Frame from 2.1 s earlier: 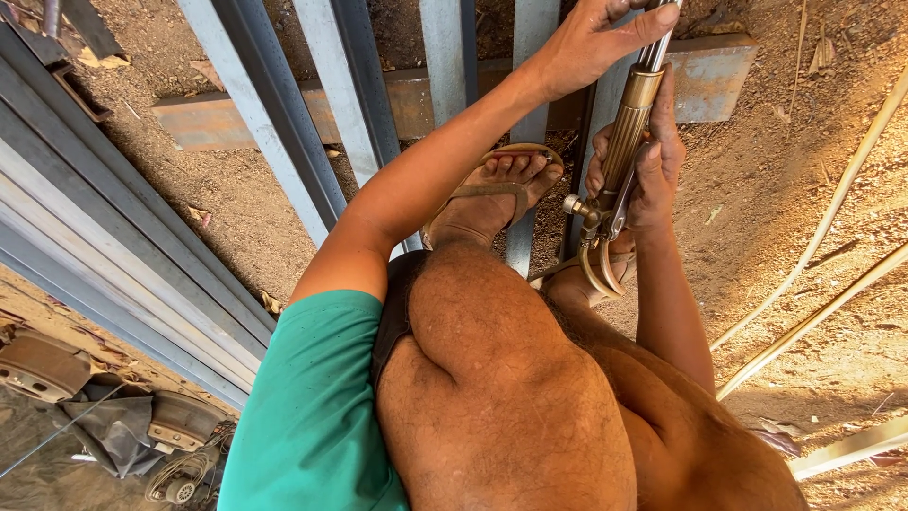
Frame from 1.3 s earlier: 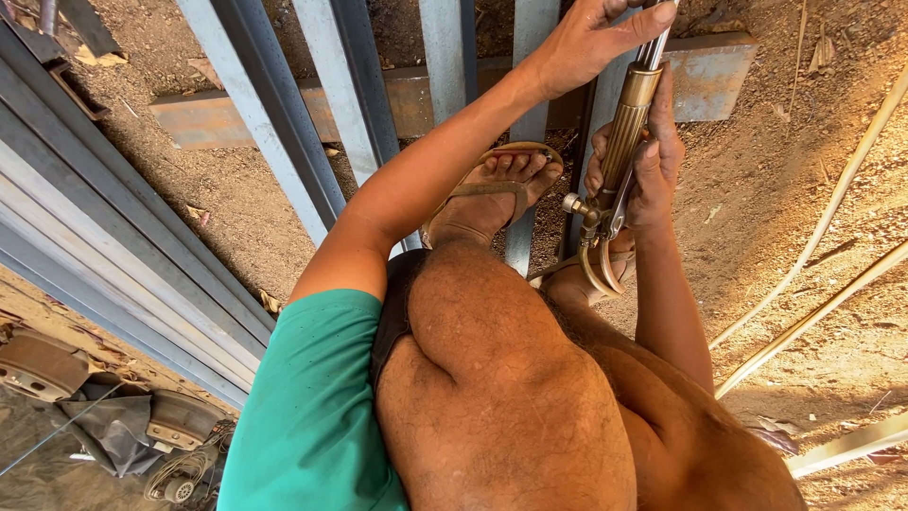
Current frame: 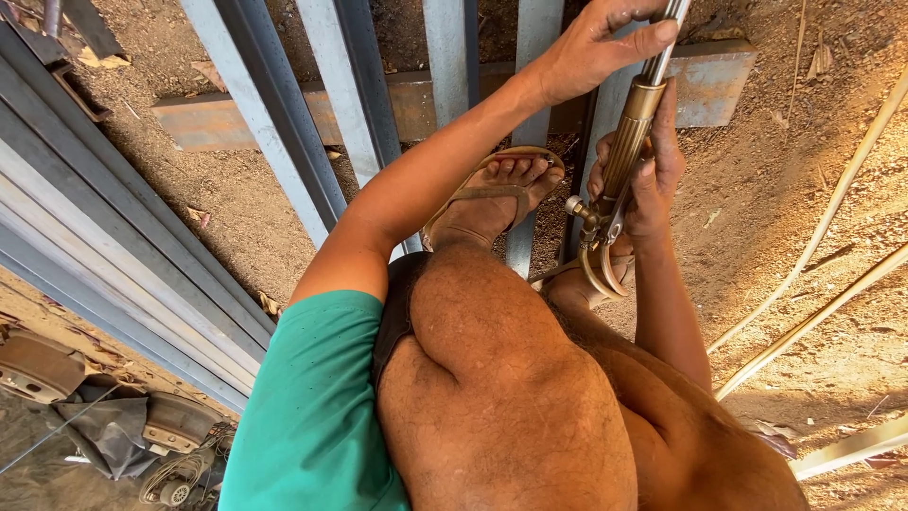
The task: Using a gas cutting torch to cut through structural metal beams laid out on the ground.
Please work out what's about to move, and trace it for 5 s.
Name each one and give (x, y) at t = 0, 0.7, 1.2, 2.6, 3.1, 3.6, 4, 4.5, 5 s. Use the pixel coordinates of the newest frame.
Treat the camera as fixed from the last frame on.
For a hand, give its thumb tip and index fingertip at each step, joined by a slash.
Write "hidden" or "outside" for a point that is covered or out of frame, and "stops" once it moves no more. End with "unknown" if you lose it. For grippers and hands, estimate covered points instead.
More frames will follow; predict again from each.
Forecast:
brass and steel gas cutting torch: (636, 119) (785, 217) (748, 382) hidden (684, 355) (531, 245) (510, 256) (517, 193) (515, 183)
left hand: (669, 35)/(657, 48) (650, 145)/(641, 112) (644, 143)/(626, 120) (488, 286)/(464, 207) (453, 209)/(461, 181) (511, 167)/(530, 165) (508, 215)/(518, 214) (512, 134)/(544, 137) (525, 133)/(546, 139)
right hand: (647, 162)/(667, 83) (803, 280)/(836, 201) (770, 397)/(743, 336) unknown

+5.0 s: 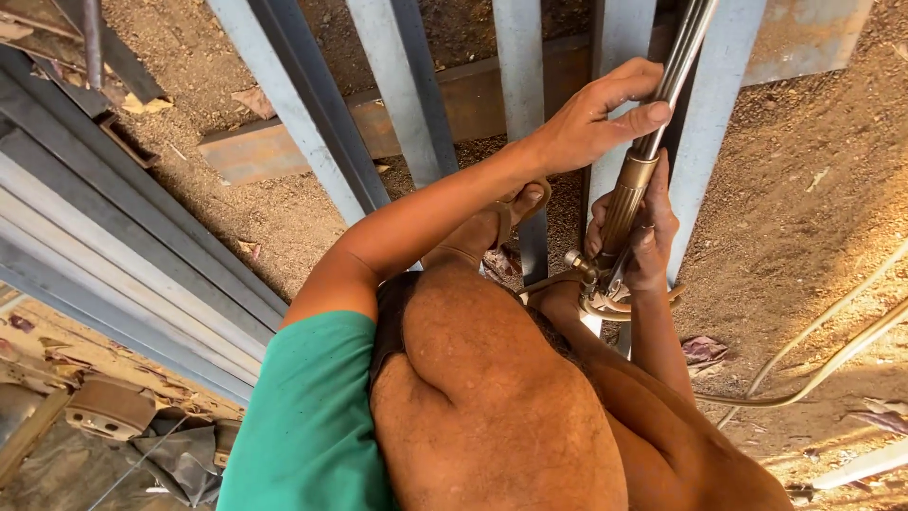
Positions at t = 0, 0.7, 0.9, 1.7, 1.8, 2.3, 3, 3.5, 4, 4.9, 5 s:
left hand: (661, 111)/(676, 116) (667, 115)/(659, 129) (666, 116)/(651, 130) (671, 111)/(667, 127) (671, 112)/(669, 125) (671, 113)/(667, 128) (672, 113)/(665, 126) (670, 115)/(655, 130) (671, 115)/(667, 125) stops

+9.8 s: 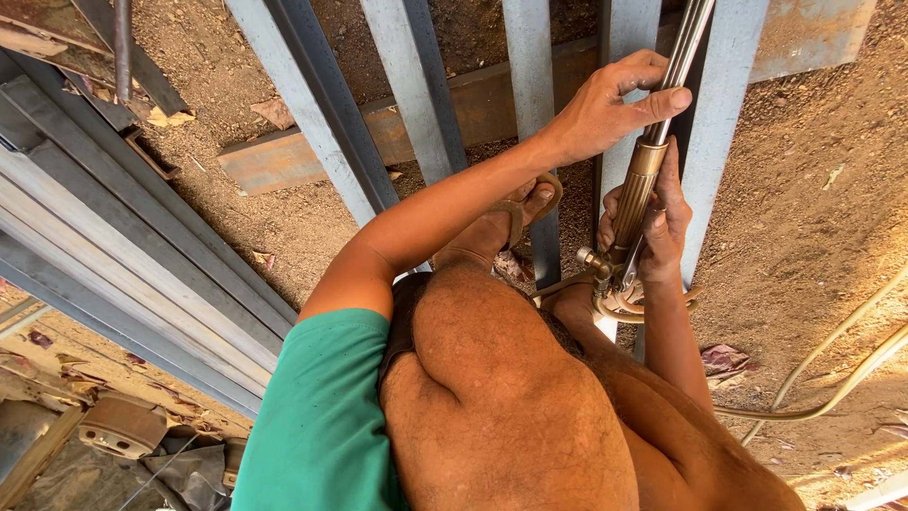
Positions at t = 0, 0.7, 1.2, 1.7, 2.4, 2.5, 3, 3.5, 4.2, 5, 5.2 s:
left hand: (681, 98)/(675, 112) (680, 101)/(676, 114) (681, 100)/(678, 112) (683, 100)/(680, 112) (682, 101)/(677, 114) (681, 101)/(675, 116) (680, 103)/(671, 120) (681, 102)/(678, 114) (678, 104)/(671, 118) (674, 103)/(659, 121) (673, 105)/(657, 123)

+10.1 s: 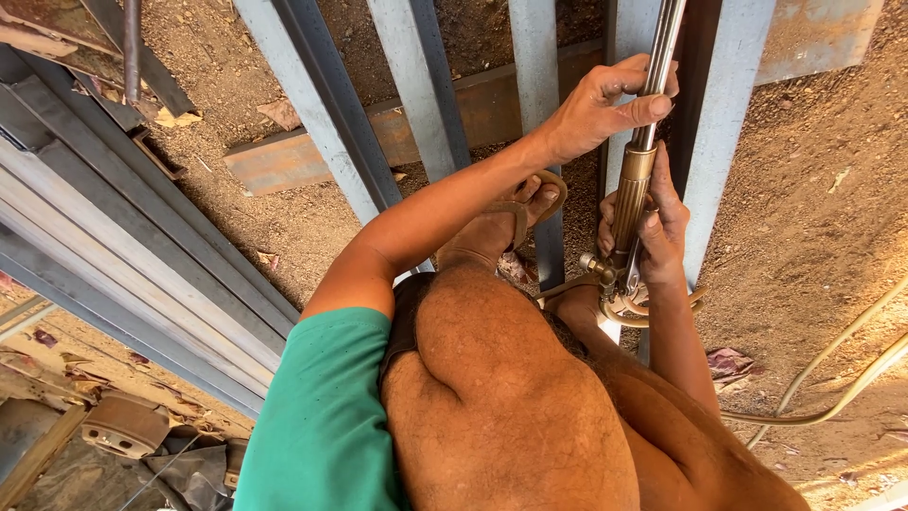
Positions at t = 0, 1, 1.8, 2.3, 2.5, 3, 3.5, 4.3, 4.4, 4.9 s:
brass and steel gas cutting torch: (637, 165) (702, 181) (757, 290) (735, 330) (740, 332) (791, 290) (766, 289) (617, 248) (577, 245) (541, 298)
left hand: (666, 105)/(659, 123) (659, 145)/(664, 153) (599, 295)/(579, 279) (554, 286)/(561, 270) (563, 285)/(569, 272) (562, 301)/(544, 292) (513, 347)/(494, 337) (506, 249)/(500, 241) (506, 220)/(501, 216) (510, 179)/(489, 183)
right hand: (648, 217)/(661, 144) (709, 236)/(738, 157) (718, 355)/(805, 299) (709, 389)/(773, 329) (723, 392)/(775, 329) (820, 353)/(816, 244) (802, 240)/(773, 233) (625, 310)/(626, 243) (573, 316)/(616, 217) (542, 368)/(574, 282)

